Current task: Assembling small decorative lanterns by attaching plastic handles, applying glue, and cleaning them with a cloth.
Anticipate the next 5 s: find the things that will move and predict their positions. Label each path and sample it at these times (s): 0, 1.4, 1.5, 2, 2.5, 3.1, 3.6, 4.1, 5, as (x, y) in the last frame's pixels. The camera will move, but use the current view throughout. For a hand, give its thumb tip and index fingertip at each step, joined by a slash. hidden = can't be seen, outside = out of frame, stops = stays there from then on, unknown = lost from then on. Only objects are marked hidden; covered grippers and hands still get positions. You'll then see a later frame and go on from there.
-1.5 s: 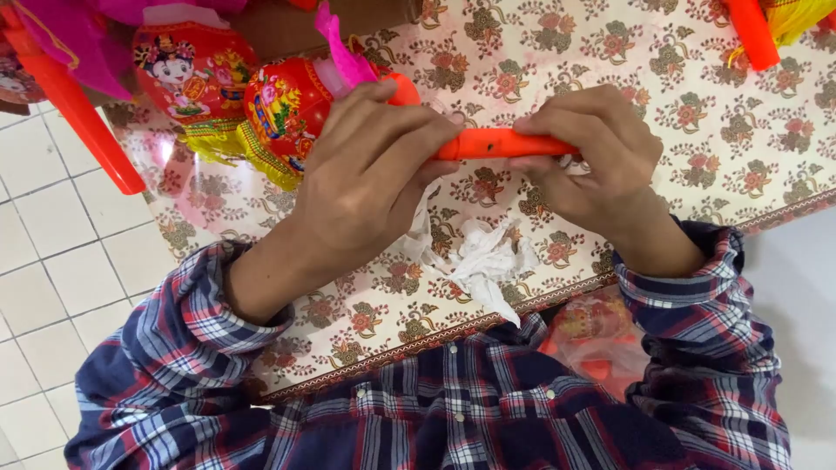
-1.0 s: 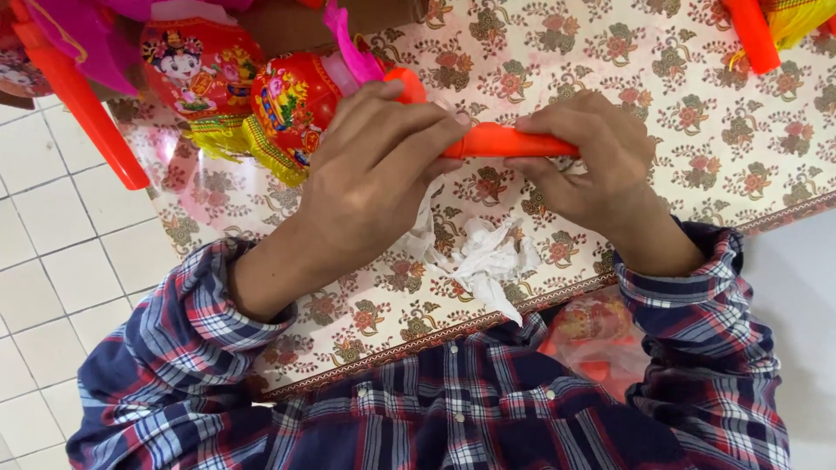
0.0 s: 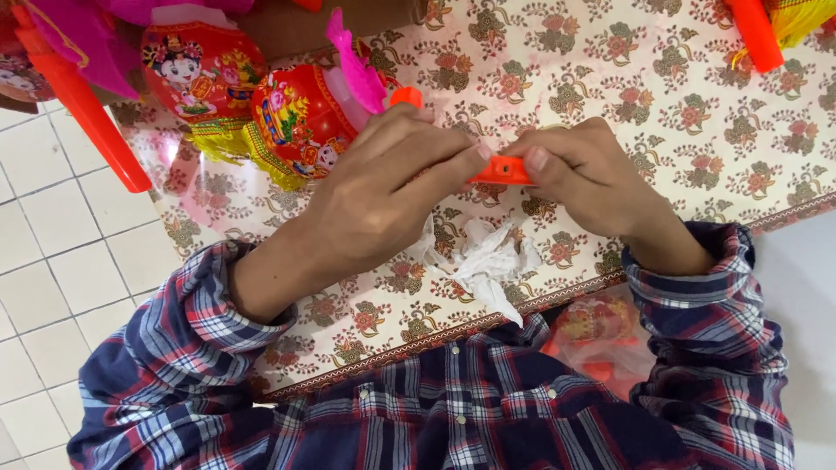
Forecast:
red lantern with pink roof and yellow fringe: (306, 115) (320, 122) (319, 119) (402, 134) (453, 148) (454, 148) (454, 151) (401, 107) (302, 102)
orange plastic handle tube: (517, 171) (544, 131) (550, 126) (607, 115) (612, 119) (609, 126) (619, 120) (591, 127) (503, 182)
left hand: (478, 172)/(479, 151) (328, 77)/(313, 42) (361, 110)/(315, 45) (380, 133)/(391, 57) (406, 139)/(444, 88) (410, 140)/(443, 92) (413, 144)/(447, 91) (410, 126)/(378, 37) (468, 150)/(482, 126)
right hand: (531, 159)/(493, 174) (545, 144)/(505, 128) (562, 132)/(513, 121) (639, 115)/(572, 138) (641, 127)/(575, 142) (621, 148)/(571, 145) (634, 138)/(580, 143) (605, 139)/(559, 140) (492, 196)/(475, 158)

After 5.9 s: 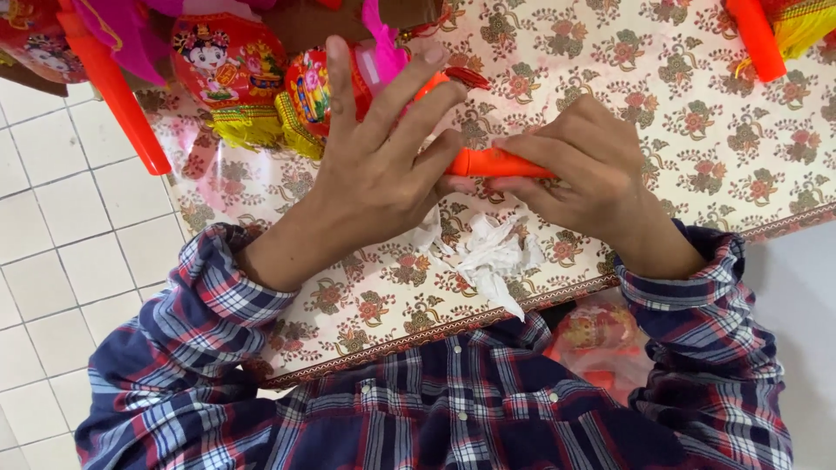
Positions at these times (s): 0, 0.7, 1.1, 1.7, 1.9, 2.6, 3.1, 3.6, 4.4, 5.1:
orange plastic handle tube: (515, 163) (510, 159) (508, 159) (499, 152) (501, 155) (516, 159) (499, 176) (499, 162) (489, 157) (474, 139)
blue and white battery: hidden hidden hidden hidden hidden (540, 141) (554, 192) (561, 147) stops
left hand: (476, 176)/(446, 142) (469, 130)/(463, 128) (475, 137)/(458, 129) (478, 127)/(462, 125) (470, 179)/(440, 134) (499, 184)/(481, 128) (488, 157)/(485, 152) (479, 154)/(491, 124) (494, 157)/(511, 145) (473, 151)/(463, 124)
right hand: (487, 183)/(501, 141) (489, 184)/(493, 131) (483, 173)/(501, 138) (501, 162)/(491, 128) (486, 162)/(497, 134) (512, 169)/(530, 133) (558, 214)/(575, 185) (547, 187)/(565, 171) (530, 189)/(503, 154) (563, 185)/(578, 154)

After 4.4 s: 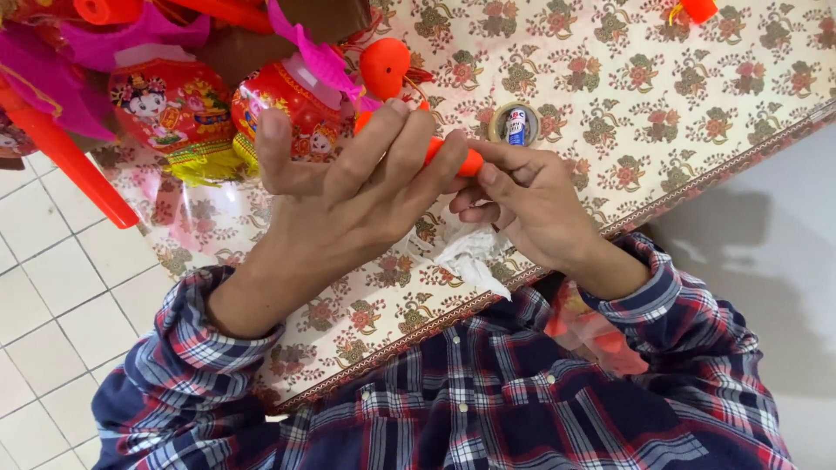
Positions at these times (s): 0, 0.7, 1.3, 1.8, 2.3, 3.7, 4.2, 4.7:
orange plastic handle tube: (438, 151) (415, 138) (438, 160) (534, 87) (508, 148) (498, 168) (493, 168) (487, 178)
blue and white battery: hidden (527, 147) (518, 134) (510, 120) stops
left hand: (439, 151)/(452, 137) (418, 149)/(400, 126) (438, 183)/(418, 152) (388, 137)/(428, 109) (429, 147)/(430, 152) (462, 204)/(431, 155) (454, 175)/(439, 134) (448, 175)/(433, 152)
right hand: (485, 174)/(455, 145) (519, 164)/(527, 131) (465, 209)/(454, 123) (526, 96)/(522, 72) (496, 155)/(484, 119) (475, 179)/(476, 165) (480, 180)/(476, 152) (465, 189)/(492, 154)

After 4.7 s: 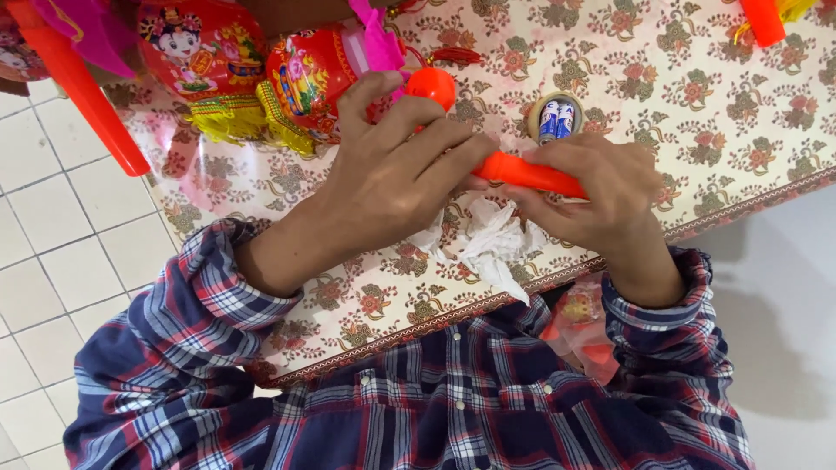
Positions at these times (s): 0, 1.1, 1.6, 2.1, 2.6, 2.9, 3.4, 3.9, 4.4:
red lantern with pink roof and yellow fringe: (313, 78) (313, 78) (313, 78) (313, 78) (313, 78) (313, 78) (337, 95) (433, 74) (456, 88)
orange plastic handle tube: (533, 176) (545, 166) (553, 162) (544, 146) (547, 160) (538, 165) (559, 143) (584, 55) hidden
left hand: (500, 168)/(484, 141) (500, 159)/(483, 141) (498, 155)/(479, 128) (489, 140)/(477, 113) (501, 143)/(483, 129) (487, 136)/(486, 145) (428, 142)/outside (417, 105)/(419, 38) (356, 84)/(485, 35)
right hand: (501, 184)/(537, 151) (517, 204)/(539, 137) (563, 185)/(563, 135) (509, 183)/(564, 132) (551, 189)/(541, 143) (568, 175)/(539, 150) (605, 152)/(565, 134) (576, 99)/(570, 69) (497, 140)/(510, 145)

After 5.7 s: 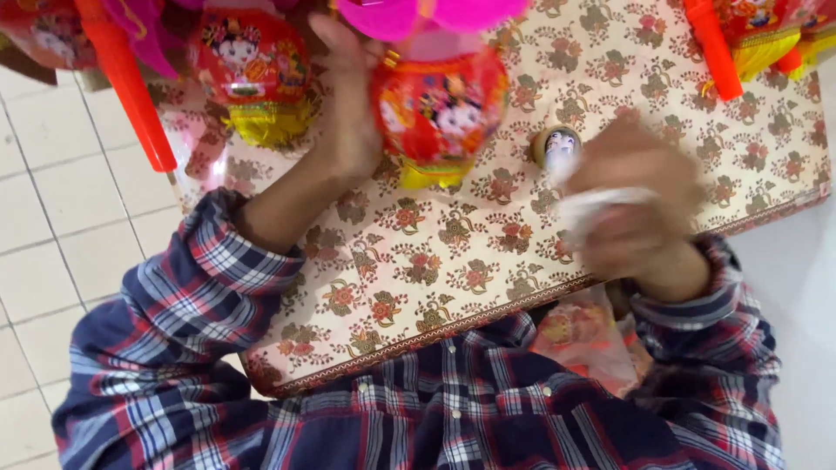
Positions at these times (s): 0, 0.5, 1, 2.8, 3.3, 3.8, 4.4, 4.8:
red lantern with pink roof and yellow fringe: (438, 98) (456, 110) (453, 136) (432, 149) (441, 145) (438, 108) (463, 71) (487, 71)
crumpled white cloth: (594, 206) (436, 169) (494, 155) (514, 156) (515, 139) (504, 118) (538, 97) (546, 92)
left hand: (329, 34)/(465, 43) (395, 82)/(413, 123) (429, 93)/(453, 79) (350, 115)/(351, 116) (370, 127)/(384, 151) (352, 72)/(380, 86) (456, 102)/(436, 34) (475, 131)/(457, 37)
right hand: (575, 220)/(568, 200) (415, 180)/(419, 194) (512, 142)/(521, 154) (525, 125)/(500, 89) (512, 138)/(506, 99) (495, 124)/(481, 58) (553, 124)/(543, 37) (566, 93)/(569, 16)

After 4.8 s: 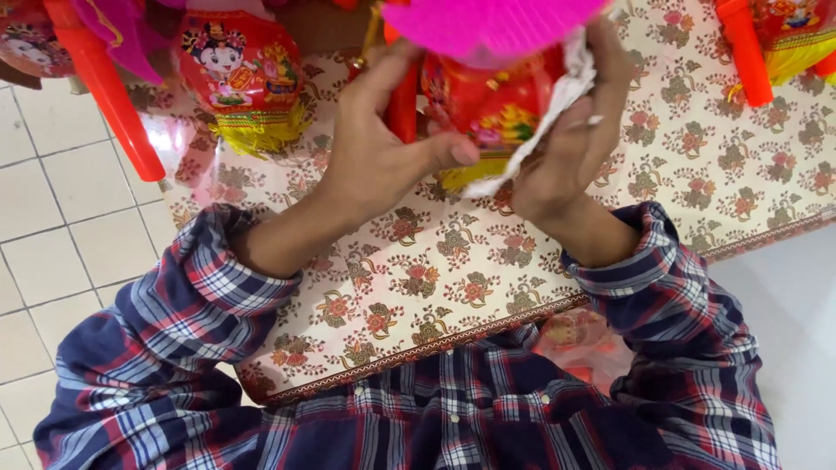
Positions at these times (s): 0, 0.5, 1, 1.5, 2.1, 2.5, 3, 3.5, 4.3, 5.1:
red lantern with pink roof and yellow fringe: (490, 89) (493, 85) (456, 90) (455, 78) (512, 92) (468, 74) (462, 78) (500, 99) (474, 88) (479, 76)
orange plastic handle tube: (402, 98) (412, 129) (417, 184) (401, 120) (442, 138) (419, 156) (417, 139) (455, 172) (452, 168) (432, 137)
crumpled white cloth: (555, 111) (553, 90) (497, 122) (496, 108) (585, 97) (508, 103) (513, 97) (578, 113) (566, 87) (547, 91)
left hand: (474, 156)/(459, 47) (477, 121)/(449, 93) (461, 168)/(438, 36) (466, 129)/(430, 23) (482, 144)/(453, 20) (469, 134)/(448, 33) (478, 123)/(440, 30) (469, 132)/(446, 38) (468, 122)/outside (474, 136)/(420, 23)
right hand: (577, 115)/(584, 28) (577, 93)/(570, 16) (446, 160)/(470, 105) (488, 149)/(498, 61) (565, 119)/(617, 74) (493, 153)/(494, 68) (504, 129)/(507, 43) (599, 118)/(606, 45) (535, 109)/(562, 39) (503, 122)/(525, 56)

